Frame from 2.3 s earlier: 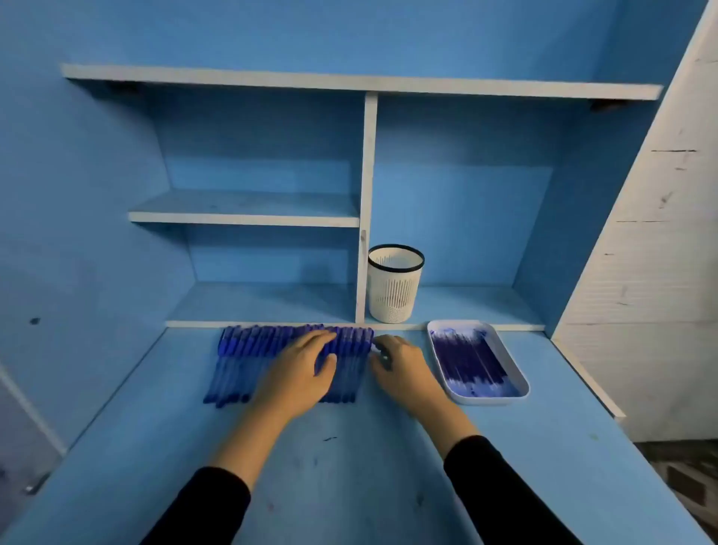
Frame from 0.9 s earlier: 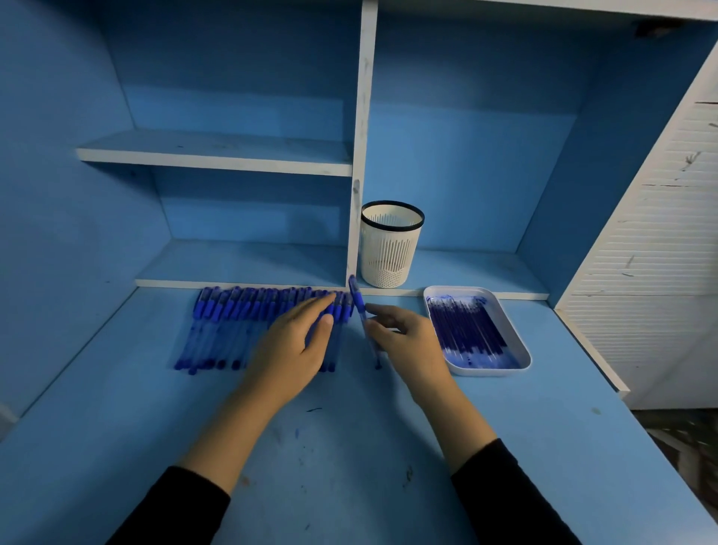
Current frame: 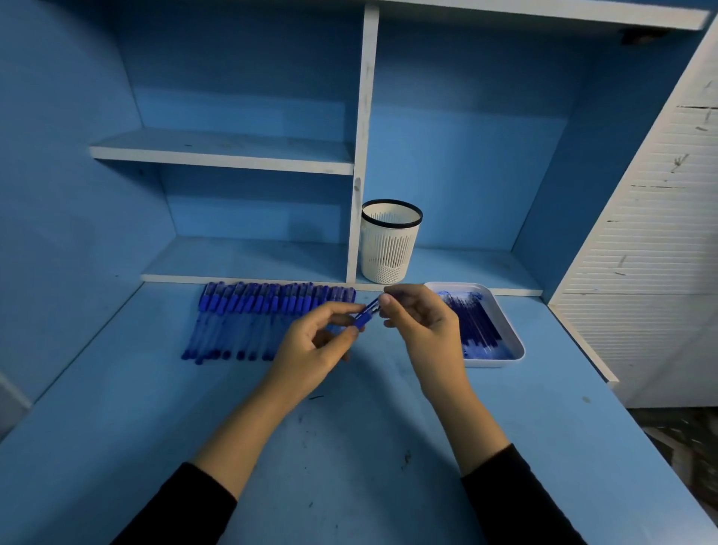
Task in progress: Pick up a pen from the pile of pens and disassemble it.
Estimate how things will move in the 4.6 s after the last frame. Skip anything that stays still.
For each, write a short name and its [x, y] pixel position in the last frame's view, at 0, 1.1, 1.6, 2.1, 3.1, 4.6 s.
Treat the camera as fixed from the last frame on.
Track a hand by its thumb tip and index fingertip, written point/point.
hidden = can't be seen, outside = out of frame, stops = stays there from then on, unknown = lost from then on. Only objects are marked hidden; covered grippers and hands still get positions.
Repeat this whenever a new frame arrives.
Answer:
blue pen: [355, 326] [345, 326] [316, 323] [320, 333] [320, 338] [319, 329]
blue pen cap: [371, 308] [384, 298] [356, 344] stops
small metal pen tip: hidden [370, 311] [350, 305] [359, 321] [360, 328] [370, 348]
left hand: [357, 327]/[365, 308] [354, 322]/[364, 299] [335, 317]/[339, 300] [342, 332]/[345, 315] [343, 338]/[350, 319] [338, 328]/[343, 311]
right hand: [384, 297]/[384, 292] [399, 292]/[398, 294] [363, 336]/[365, 331] [363, 317]/[363, 325] [361, 326]/[363, 323] [372, 353]/[371, 346]

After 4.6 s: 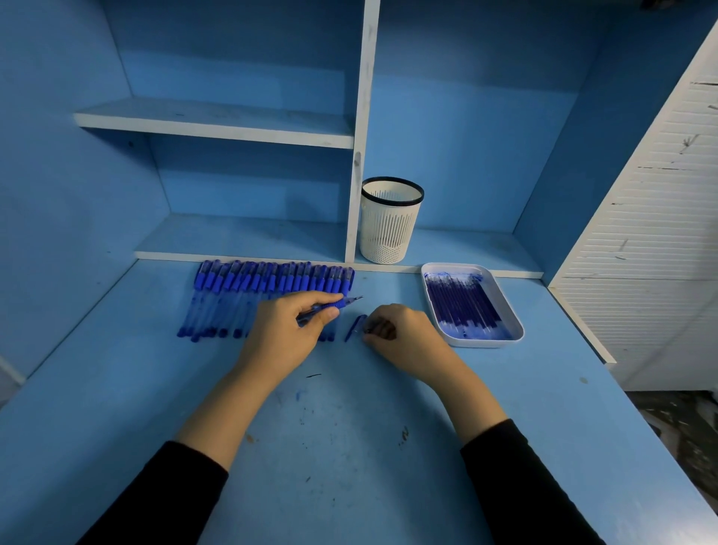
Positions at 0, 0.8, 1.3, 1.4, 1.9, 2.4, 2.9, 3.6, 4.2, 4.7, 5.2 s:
blue pen: [314, 311] [314, 317] [323, 317] [324, 312] [337, 293] [335, 297] [336, 302] [337, 302] [339, 303] [334, 301] [333, 306]
thin pale pen refill: [355, 299] [380, 288] [417, 275] [410, 292] [394, 306] [381, 309] stops
dark blue ink refill: hidden hidden hidden hidden hidden hidden [464, 307] [461, 287] [416, 277] [418, 267] [370, 288]
left hand: [334, 310]/[338, 292] [333, 314]/[338, 297] [341, 315]/[344, 296] [337, 310]/[343, 291] [350, 287]/[357, 273] [348, 296]/[353, 280] [349, 301]/[356, 285] [351, 301]/[357, 284] [357, 302]/[364, 285] [350, 301]/[357, 283] [352, 304]/[358, 282]
right hand: [368, 336]/[367, 328] [413, 283]/[405, 271] [425, 266]/[430, 252] [414, 275]/[411, 257] [394, 291]/[387, 284] [461, 295]/[454, 289] [472, 311]/[460, 302] [465, 291]/[451, 279] [410, 276]/[420, 272] [414, 267]/[423, 264] [391, 281]/[393, 273]

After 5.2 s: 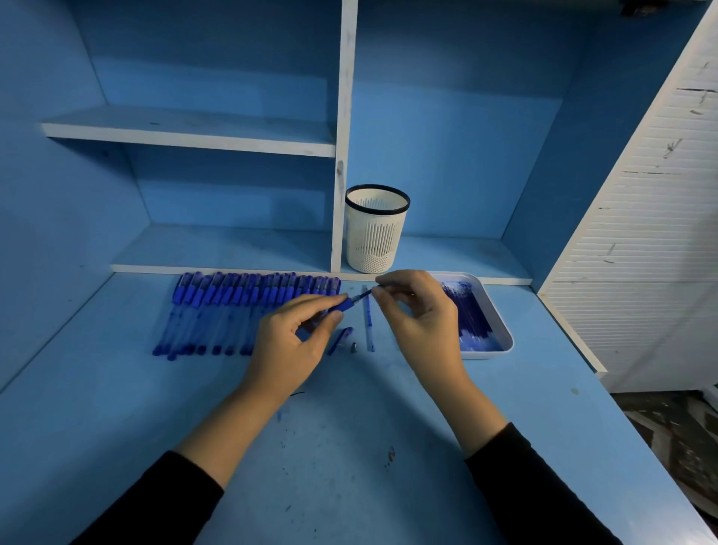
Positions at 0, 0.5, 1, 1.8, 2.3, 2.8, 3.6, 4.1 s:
blue pen: [319, 317] [315, 318] [302, 315] [308, 327] [307, 328] [306, 326] [308, 331] [302, 319]
small metal pen tip: [353, 347] [353, 347] [352, 345] [354, 315] [354, 317] [354, 314] [355, 320] [342, 306]
dark blue ink refill: [357, 298] [325, 314] [307, 312] hidden hidden hidden hidden hidden
left hand: [338, 314]/[344, 292] [332, 317]/[336, 297] [320, 312]/[324, 293] [327, 325]/[337, 307] [329, 324]/[337, 307] [327, 324]/[335, 306] [327, 328]/[334, 310] [316, 318]/[323, 302]
right hand: [378, 290]/[381, 282] [367, 309]/[359, 286] [362, 344]/[349, 340] [360, 315]/[357, 309] [356, 318]/[355, 314] [357, 319]/[355, 310] [357, 325]/[354, 316] [361, 332]/[352, 314]

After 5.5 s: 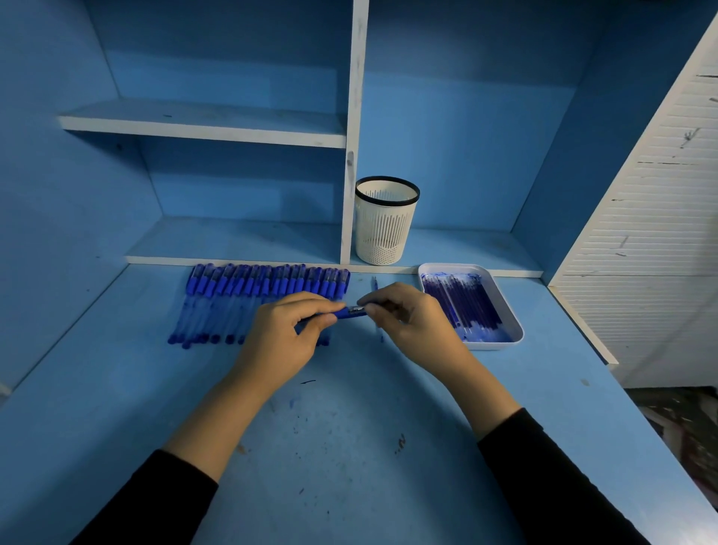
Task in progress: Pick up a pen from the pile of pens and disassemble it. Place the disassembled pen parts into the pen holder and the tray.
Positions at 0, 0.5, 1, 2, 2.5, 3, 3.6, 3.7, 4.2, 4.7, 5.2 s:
blue pen: [320, 318] [322, 320] [331, 294] [391, 220] stops
blue pen cap: [359, 311] [353, 315] [365, 279] [397, 194] [392, 198] stops
blue pen: [335, 306] [335, 306] [335, 306] [335, 306] [335, 306] [343, 308] [358, 297] [351, 293] [327, 303] [356, 327] [348, 326]
blue pen cap: [343, 278] [343, 278] [343, 278] [343, 278] [343, 278] [342, 279] [349, 269] [342, 259] [309, 254] [376, 306] [380, 305]
left hand: [329, 315]/[340, 301] [324, 317]/[337, 304] [332, 298]/[340, 279] [298, 303]/[297, 280] [303, 303]/[305, 279] [308, 310]/[311, 286] [308, 305]/[311, 283] [310, 297]/[313, 272] [322, 291]/[308, 261] [366, 331]/[368, 299] [361, 325]/[367, 301]
right hand: [368, 306]/[359, 303] [364, 307]/[356, 304] [368, 285]/[369, 263] [396, 191]/[400, 184] [356, 293]/[361, 283] [345, 317]/[338, 305] [365, 308]/[363, 295] [359, 311]/[359, 292] [338, 334]/[336, 309] [383, 296]/[383, 282] [385, 301]/[380, 295]

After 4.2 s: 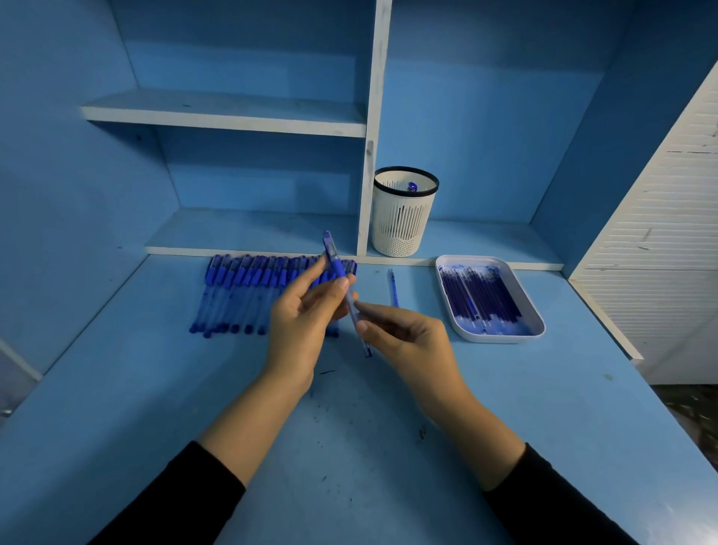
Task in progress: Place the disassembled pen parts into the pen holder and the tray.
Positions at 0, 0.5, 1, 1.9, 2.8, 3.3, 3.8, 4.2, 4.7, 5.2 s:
blue pen: [348, 294] [377, 318] [368, 317] [359, 313] [344, 314] [343, 318] [343, 319] [343, 318] [342, 318] [335, 312]
blue pen cap: [330, 245] [397, 297] [400, 297] [419, 267] [367, 337] stops
small metal pen tip: hidden hidden hidden [392, 285] [387, 306] [386, 310] [387, 311] [388, 310] [401, 305] [387, 344]
left hand: [342, 282]/[327, 252] [386, 323]/[389, 290] [381, 316]/[387, 292] [381, 305]/[380, 280] [365, 315]/[376, 300] [362, 317]/[371, 304] [363, 318]/[372, 304] [363, 318]/[371, 305] [359, 316]/[369, 302] [351, 310]/[356, 297]
right hand: [358, 325]/[357, 300] [404, 288]/[404, 273] [405, 293]/[401, 286] [439, 264]/[436, 253] [389, 297]/[387, 304] [389, 309]/[388, 308] [389, 303]/[389, 308] [395, 302]/[390, 313] [398, 312]/[396, 302] [387, 348]/[385, 345]

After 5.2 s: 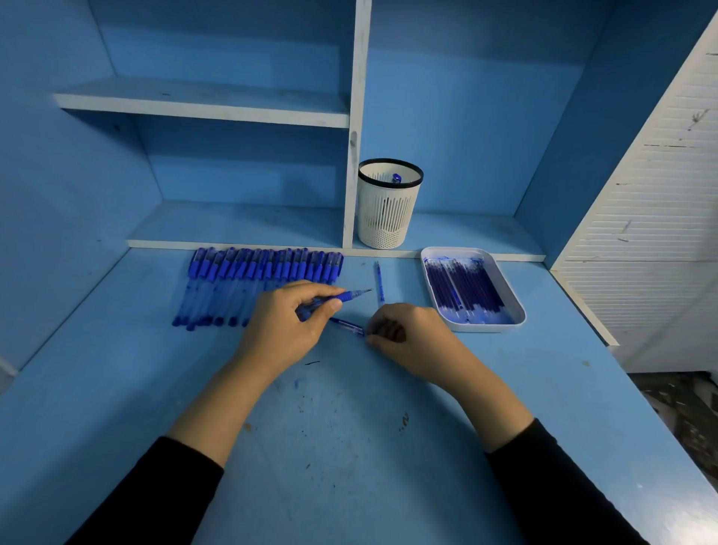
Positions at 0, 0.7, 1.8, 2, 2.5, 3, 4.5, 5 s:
blue pen: [320, 303] [326, 308] [332, 296] [330, 290] [339, 277] [347, 286] stops
thin pale pen refill: [362, 292] [376, 296] [416, 243] [409, 263] [390, 292] stops
dark blue ink refill: hidden hidden hidden hidden hidden [461, 290] [463, 277] [421, 259]
left hand: [336, 301]/[341, 288] [343, 307]/[352, 294] [344, 292]/[349, 276] [343, 283]/[348, 267] [350, 272]/[355, 257] [360, 283]/[365, 269] stops
right hand: [372, 338]/[370, 336] [378, 301]/[379, 299] [433, 233]/[436, 220] [422, 239]/[420, 225] [391, 271]/[381, 270] [471, 289]/[459, 283] [470, 278]/[451, 268] [427, 257]/[431, 250]

